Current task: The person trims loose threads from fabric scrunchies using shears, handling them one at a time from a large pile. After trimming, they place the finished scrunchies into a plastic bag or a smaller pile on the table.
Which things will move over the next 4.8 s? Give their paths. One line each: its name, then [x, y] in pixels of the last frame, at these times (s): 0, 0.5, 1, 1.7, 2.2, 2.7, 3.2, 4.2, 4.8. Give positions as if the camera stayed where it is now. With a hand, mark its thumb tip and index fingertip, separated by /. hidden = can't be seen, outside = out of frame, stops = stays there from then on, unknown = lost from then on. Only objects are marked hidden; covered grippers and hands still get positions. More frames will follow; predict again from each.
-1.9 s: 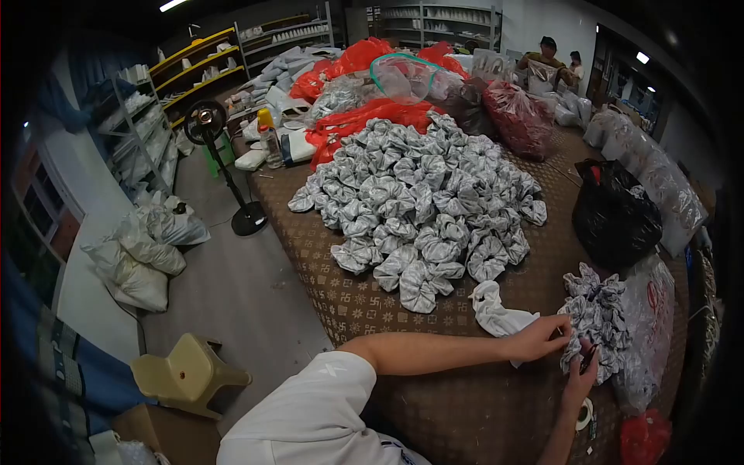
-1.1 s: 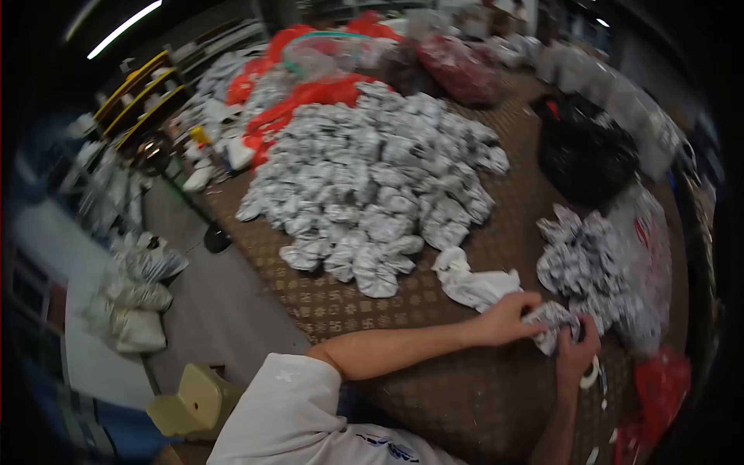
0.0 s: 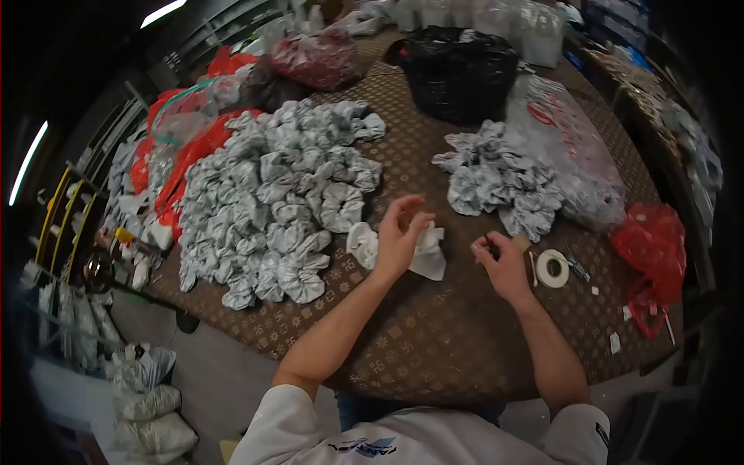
black thread snips: [492, 246] [531, 227] [508, 237] [523, 240] [517, 241] [525, 237] [508, 240] [504, 242] [494, 241]
gray satin scrunchie: hidden [474, 187] [468, 246] [468, 242] [470, 264] [456, 250] [361, 207] hidden hidden
gray satin scrunchie: hidden hidden hidden hidden hidden hidden hidden [451, 253] [463, 263]
left hand: [417, 213]/[413, 197] [476, 188]/[474, 173] [461, 243]/[462, 227] [445, 240]/[457, 220] [471, 249]/[465, 243] [444, 226]/[435, 225] [336, 186]/[346, 180] [428, 229]/[433, 233] [441, 267]/[440, 272]
right hand: [474, 247]/[476, 248] [519, 219]/[519, 223] [482, 245]/[488, 228] [499, 253]/[499, 229] [486, 256]/[496, 241] [493, 243]/[506, 240] [486, 246]/[488, 234] [482, 245]/[482, 245] [488, 240]/[475, 238]

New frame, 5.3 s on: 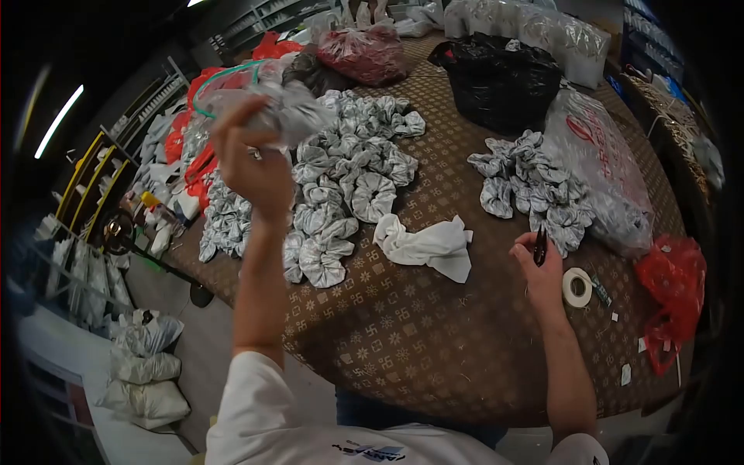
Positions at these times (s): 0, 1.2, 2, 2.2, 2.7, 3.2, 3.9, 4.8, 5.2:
black thread snips: [541, 246] [526, 258] [542, 250] [555, 245] [549, 244] [565, 237] [549, 243] [531, 250] [530, 261]
gray satin scrunchie: [498, 198] [484, 251] [486, 262] [493, 263] [490, 253] [491, 253] hidden hidden hidden
gray satin scrunchie: hidden hidden hidden hidden hidden hidden [543, 213] [480, 246] [485, 255]
left hand: [264, 126]/[273, 132] [501, 230]/[502, 218] [484, 236]/[488, 236] [478, 229]/[479, 235] [488, 259]/[488, 238] [473, 228]/[473, 226] [491, 210]/[490, 196] [453, 210]/[465, 215] [486, 237]/[489, 236]
right hand: [518, 246]/[520, 245] [503, 260]/[512, 245] [518, 248]/[519, 241] [529, 243]/[528, 242] [530, 237]/[525, 236] [546, 231]/[543, 235] [534, 235]/[536, 240] [510, 254]/[507, 254] [501, 260]/[508, 258]

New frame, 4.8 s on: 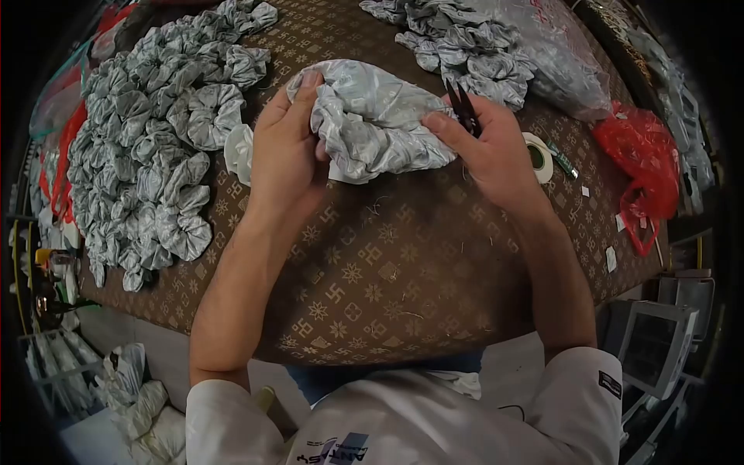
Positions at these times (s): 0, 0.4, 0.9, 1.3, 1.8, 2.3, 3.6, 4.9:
black thread snips: [464, 109] [468, 127] [442, 103] [426, 117] [421, 118] [460, 109] [491, 101] [473, 126]
gray satin scrunchie: [372, 121] [383, 133] [378, 136] [376, 142] [375, 141] [359, 127] hidden hidden
gray satin scrunchie: hidden hidden hidden hidden hidden hidden [417, 89] [383, 146]
left hand: [307, 79]/[332, 81] [375, 101]/[382, 102] [388, 107]/[384, 107] [382, 117]/[384, 119] [387, 116]/[385, 123] [372, 108]/[361, 101] [372, 73]/[382, 61] [370, 123]/[357, 111]
right hand: [429, 121]/[423, 124] [415, 135]/[426, 129] [429, 117]/[429, 85] [427, 131]/[419, 95] [427, 134]/[413, 101] [436, 112]/[427, 84] [461, 99]/[449, 78] [426, 134]/[424, 111]

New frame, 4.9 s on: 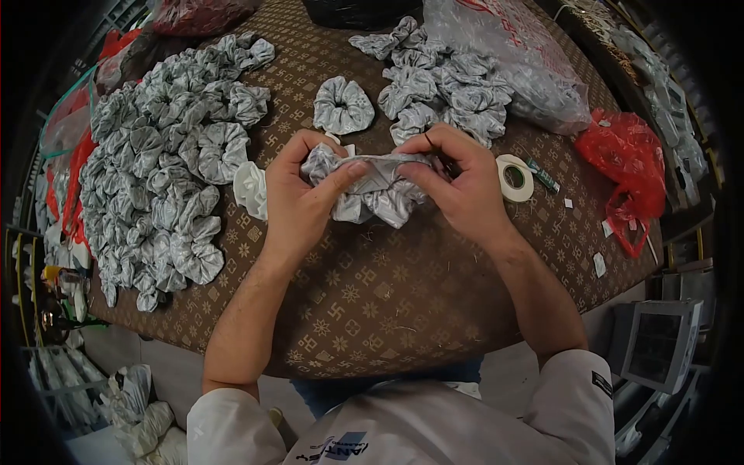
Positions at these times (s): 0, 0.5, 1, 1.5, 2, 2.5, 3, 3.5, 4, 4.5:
black thread snips: [445, 160] [436, 165] [415, 177] [429, 151] [448, 138] [425, 155] [431, 148] [430, 160] [430, 123] [418, 161]
gray satin scrunchie: [343, 106] [343, 106] [343, 106] [343, 106] [376, 135] [372, 182] [379, 177] [338, 164] hidden hidden
gray satin scrunchie: hidden hidden hidden hidden hidden [414, 124] [414, 124] [414, 124] [407, 126] [367, 178]
left hand: [358, 165]/[347, 154] [366, 179]/[356, 167] [369, 183]/[356, 168] [297, 145]/[273, 91] [347, 121]/[344, 117] [330, 150]/[331, 141] [352, 159]/[360, 146] [269, 128]/[310, 136] [354, 170]/[332, 125] [369, 184]/[359, 209]
right hand: [405, 171]/[402, 151] [404, 176]/[402, 146] [392, 186]/[385, 152] [407, 157]/[404, 132] [420, 137]/[420, 112] [396, 163]/[399, 159] [404, 165]/[400, 137] [397, 165]/[403, 172] [413, 130]/[422, 103] [384, 181]/[391, 157]

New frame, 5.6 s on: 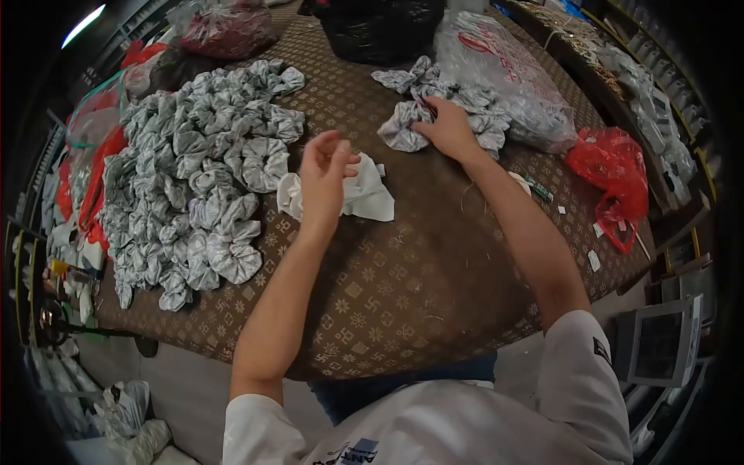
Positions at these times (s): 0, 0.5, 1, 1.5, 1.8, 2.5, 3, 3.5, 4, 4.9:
black thread snips: [429, 109] [444, 153] [439, 155] [434, 158] [451, 151] [489, 136] [408, 185] stops
gray satin scrunchie: [406, 127] [382, 175] [364, 125] [348, 82] [348, 82] [348, 82] [348, 82] [328, 80] [373, 154] hidden
gray satin scrunchie: hidden hidden [488, 149] [388, 172] [393, 159] hidden hidden hidden hidden hidden
left hand: [344, 142]/[335, 132] [341, 140]/[352, 151] [297, 138]/[326, 138] [387, 180]/[389, 160] [375, 154]/[385, 162] [347, 142]/[356, 137] [380, 170]/[359, 146] [292, 143]/[258, 117] [337, 144]/[350, 148] [372, 156]/[361, 121]
right hand: [412, 124]/[420, 104] [419, 163]/[418, 160] [491, 150]/[503, 130] [416, 168]/[414, 152] [430, 156]/[429, 164] [476, 141]/[489, 128] [413, 170]/[413, 155] [333, 78]/[332, 71] [415, 136]/[402, 140] [453, 129]/[456, 97]

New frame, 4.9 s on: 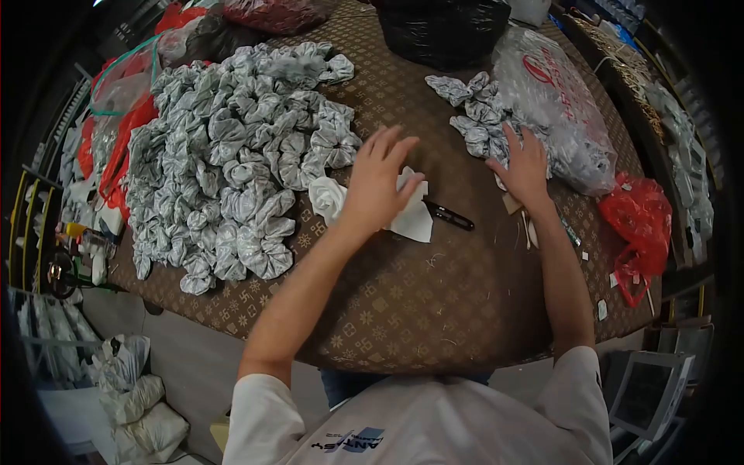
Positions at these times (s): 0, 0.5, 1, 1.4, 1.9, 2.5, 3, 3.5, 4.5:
gray satin scrunchie: hidden [536, 156] [498, 193] [485, 202] [468, 199] [397, 170] [346, 202] [346, 202] hidden
gray satin scrunchie: hidden hidden [493, 152] [440, 205] [452, 229] [452, 229] [453, 221] [471, 211] hidden
left hand: [421, 179]/[416, 141] [369, 103]/[371, 79] [492, 189]/[479, 160] [429, 195]/[417, 175] [427, 191]/[430, 188] [358, 159]/[356, 147] [449, 232]/[443, 212] [461, 210]/[457, 201] [280, 200]/[283, 178]
right hand: [501, 157]/[511, 126] [529, 162]/[536, 140] [516, 176]/[503, 151] [482, 209]/[485, 187] [500, 205]/[500, 198] [499, 210]/[494, 195] [465, 229]/[463, 198] [479, 218]/[472, 203] [486, 144]/[485, 125]

